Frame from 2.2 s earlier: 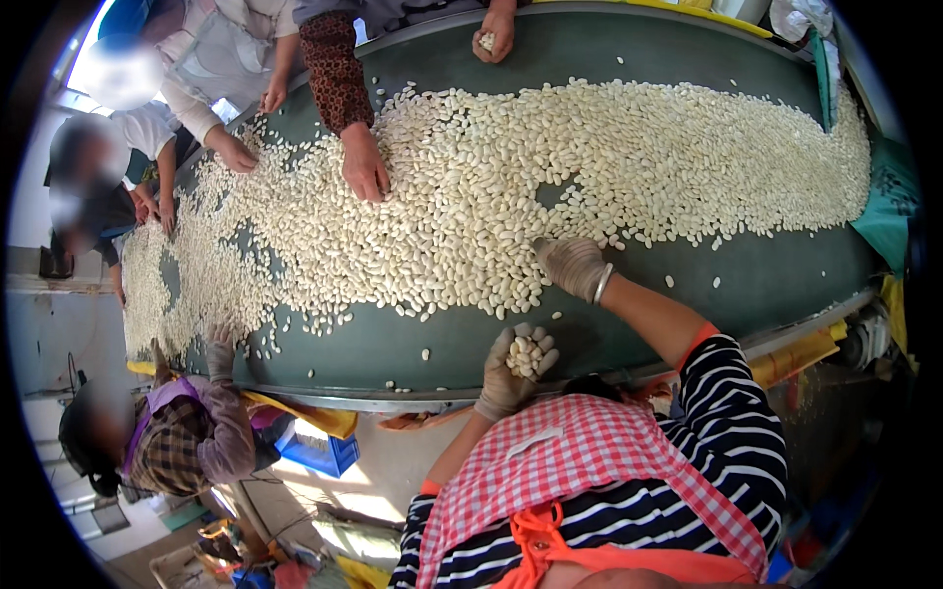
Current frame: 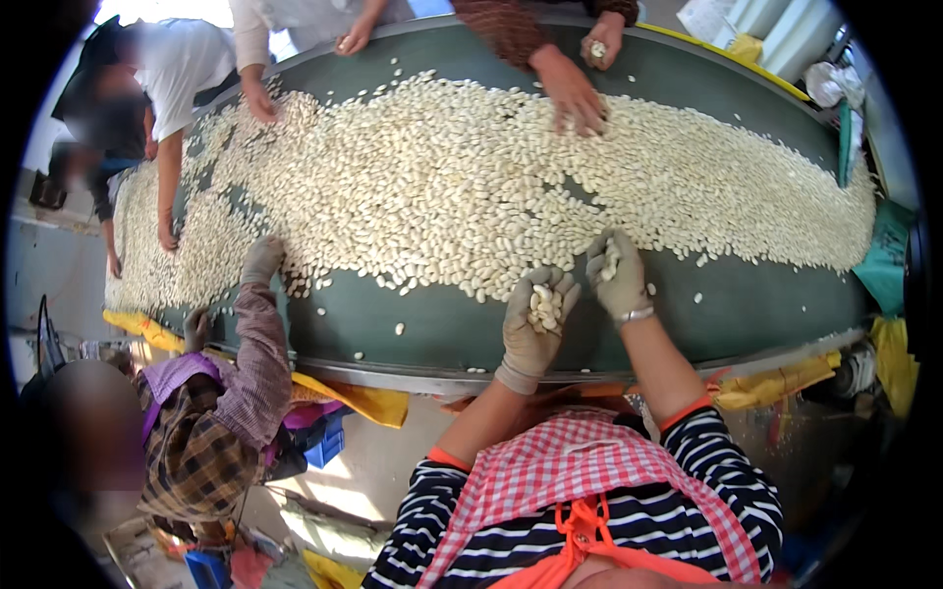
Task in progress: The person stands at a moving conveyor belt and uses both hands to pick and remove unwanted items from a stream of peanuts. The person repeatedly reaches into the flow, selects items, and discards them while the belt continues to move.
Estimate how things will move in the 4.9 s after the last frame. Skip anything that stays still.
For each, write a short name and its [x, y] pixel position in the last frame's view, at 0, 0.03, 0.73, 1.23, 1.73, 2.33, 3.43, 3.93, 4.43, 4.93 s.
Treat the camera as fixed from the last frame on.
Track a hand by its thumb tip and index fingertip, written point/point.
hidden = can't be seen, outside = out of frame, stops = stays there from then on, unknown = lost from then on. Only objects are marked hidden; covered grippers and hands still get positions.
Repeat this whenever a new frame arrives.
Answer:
small bunch of pale peanuts: [609, 262] [608, 272] [713, 441] hidden hidden hidden hidden hidden hidden hidden
left hand: [530, 285]/[551, 280] [545, 285]/[563, 280] [730, 443]/[738, 425] [676, 428]/[672, 421] [747, 264]/[749, 238] [694, 228]/[692, 197] [690, 229]/[679, 226] [689, 198]/[676, 190] [741, 221]/[738, 209] [732, 199]/[722, 195]
right hand: [611, 222]/[603, 230] [617, 237]/[608, 244] [728, 438]/[726, 427] [766, 411]/[765, 404] [751, 335]/[747, 338] [776, 304]/[776, 295] [781, 337]/[778, 332] [788, 335]/[785, 330] [793, 336]/[791, 331] [799, 334]/[797, 329]

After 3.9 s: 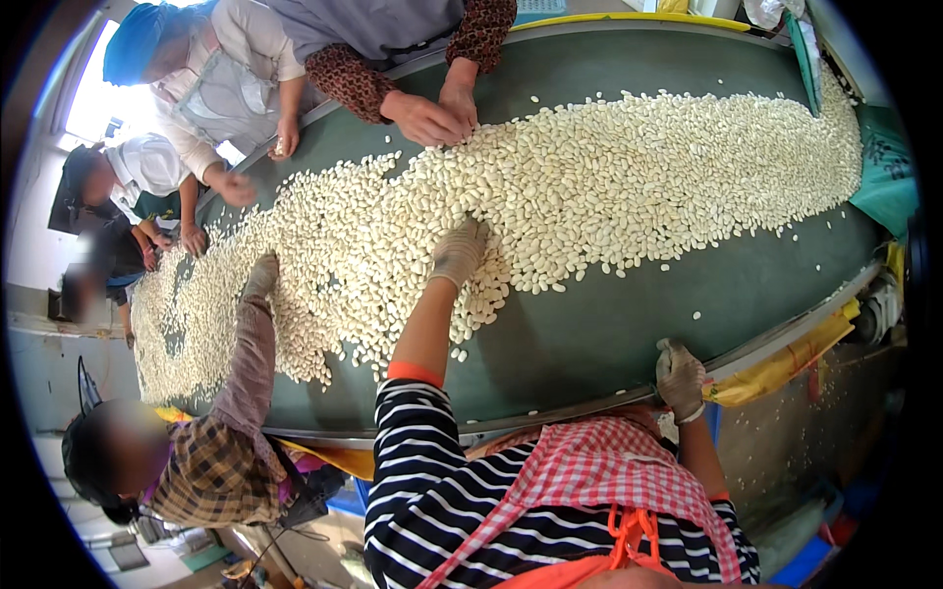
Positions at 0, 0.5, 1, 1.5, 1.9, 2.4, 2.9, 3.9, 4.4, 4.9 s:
left hand: [482, 230]/[472, 225] [567, 225]/[563, 210] [541, 207]/[533, 205] [587, 217]/[581, 212] [617, 187]/[618, 199] [643, 197]/[646, 208] [650, 212]/[650, 196] [761, 233]/[761, 244] [775, 182]/[766, 160] [745, 232]/[742, 205]
right hand: [668, 353]/[665, 344] [687, 348]/[685, 341] [701, 341]/[700, 333] [717, 334]/[716, 327] [729, 331]/[728, 323] [742, 327]/[740, 318] [755, 318]/[753, 310] [759, 243]/[749, 243] [794, 273]/[793, 284] [800, 272]/[795, 276]

